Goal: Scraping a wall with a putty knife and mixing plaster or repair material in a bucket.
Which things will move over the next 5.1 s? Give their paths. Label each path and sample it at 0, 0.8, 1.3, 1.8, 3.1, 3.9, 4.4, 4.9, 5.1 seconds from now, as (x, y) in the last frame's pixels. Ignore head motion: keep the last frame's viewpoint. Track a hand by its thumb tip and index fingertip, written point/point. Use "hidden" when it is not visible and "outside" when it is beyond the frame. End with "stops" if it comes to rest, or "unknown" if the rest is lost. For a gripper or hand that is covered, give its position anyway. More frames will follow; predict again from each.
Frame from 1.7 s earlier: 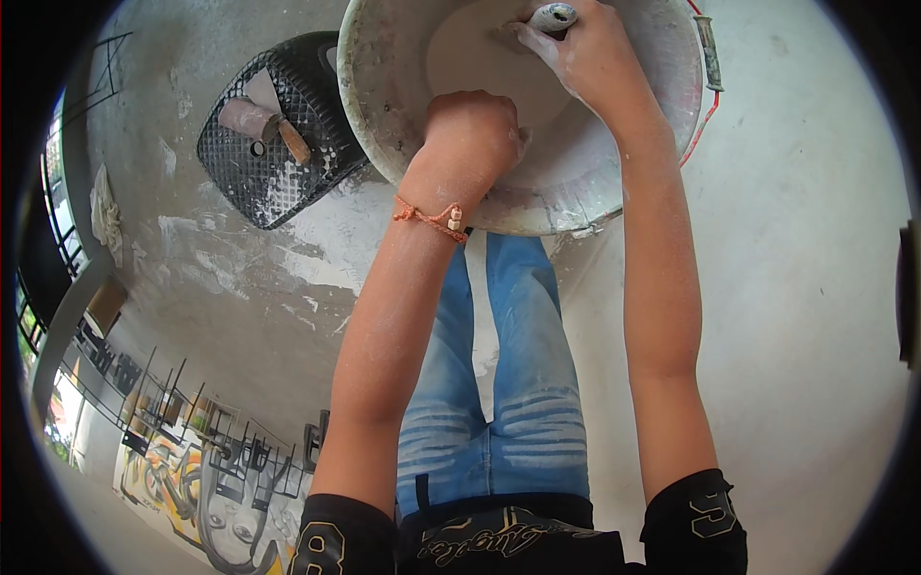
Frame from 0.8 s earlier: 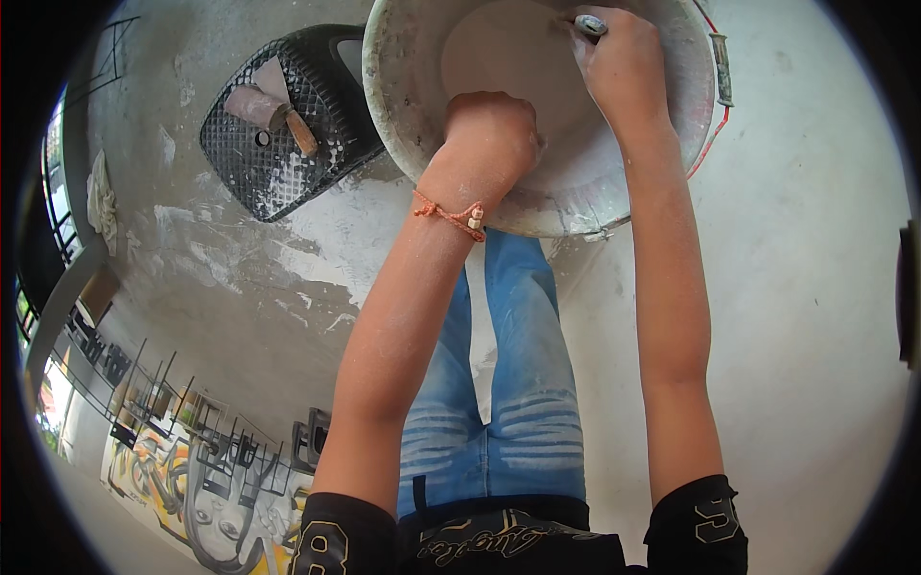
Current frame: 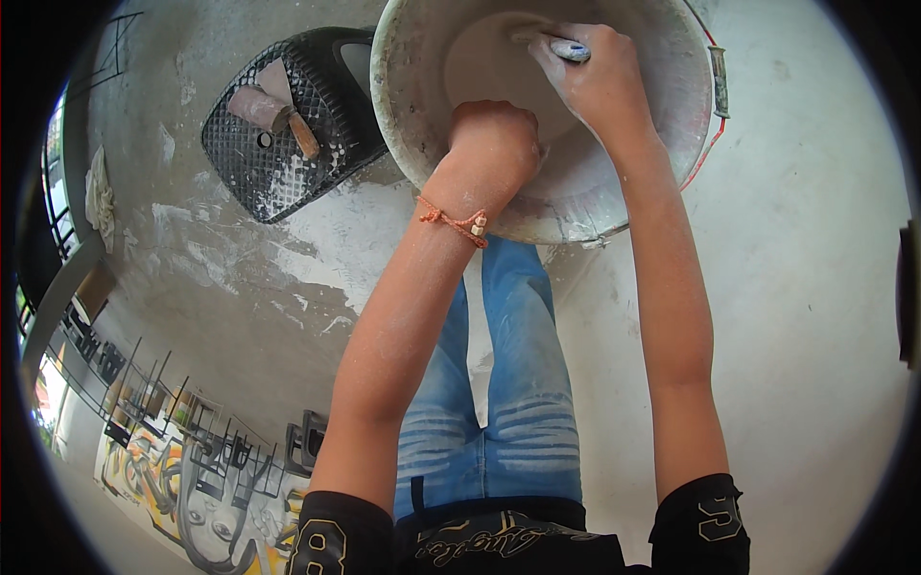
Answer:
plaster-coated paintbrush: (550, 43) (550, 71) (578, 42) (539, 57) (581, 35) (526, 48) (529, 25) (539, 30) (540, 18)
right hand: (538, 34)/(551, 36) (521, 82)/(541, 82) (565, 40)/(588, 52) (529, 56)/(533, 40) (585, 33)/(581, 24) (542, 42)/(523, 49) (602, 15)/(572, 19) (613, 31)/(568, 19) (597, 27)/(566, 8)

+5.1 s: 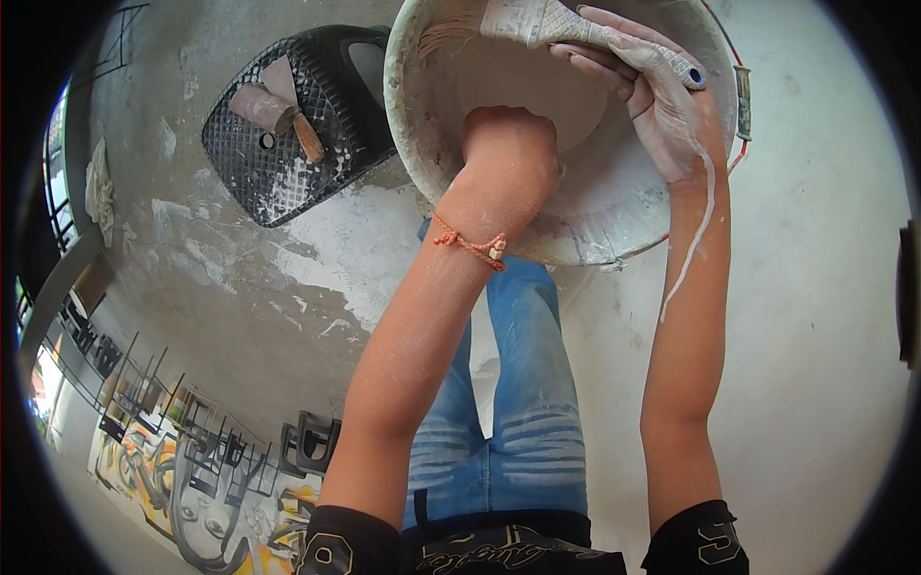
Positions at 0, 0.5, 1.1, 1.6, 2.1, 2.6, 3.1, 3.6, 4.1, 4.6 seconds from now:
plaster-coated paintbrush: (564, 27) (583, 30) (606, 61) (549, 61) (624, 57) (646, 59) (636, 62) (674, 90) (681, 114) (651, 76)
left hand: (553, 169)/(524, 154) (549, 169)/(521, 156) (537, 160)/(525, 153) (531, 157)/(523, 152) (542, 126)/(516, 122) (547, 123)/(513, 110) (543, 125)/(516, 114) (551, 123)/(515, 111) (554, 126)/(518, 115) (552, 131)/(521, 120)
right hand: (623, 41)/(592, 19) (610, 45)/(594, 20) (609, 82)/(617, 46) (551, 88)/(552, 52) (630, 81)/(636, 54) (640, 75)/(640, 45) (630, 76)/(629, 43) (673, 126)/(665, 86) (680, 149)/(680, 116) (647, 78)/(649, 58)

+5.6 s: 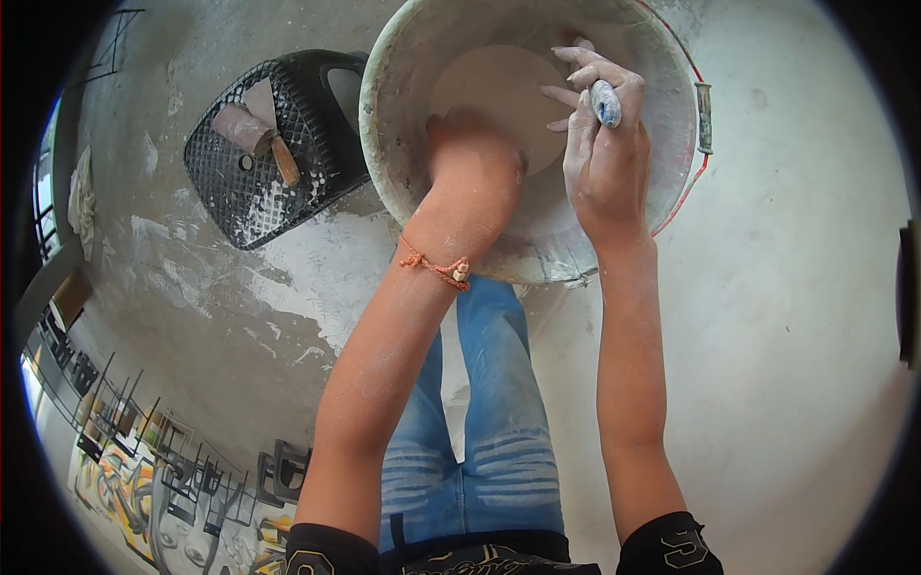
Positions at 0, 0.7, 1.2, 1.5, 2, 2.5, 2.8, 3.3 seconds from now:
plaster-coated paintbrush: (596, 83) (604, 91) (608, 90) (615, 102) (660, 145) (594, 95) (573, 124) (572, 136)
right hand: (586, 101)/(578, 79) (590, 86)/(594, 71) (587, 84)/(593, 80) (603, 84)/(597, 74) (665, 100)/(652, 111) (652, 55)/(599, 88) (564, 37)/(572, 107) (565, 37)/(564, 96)

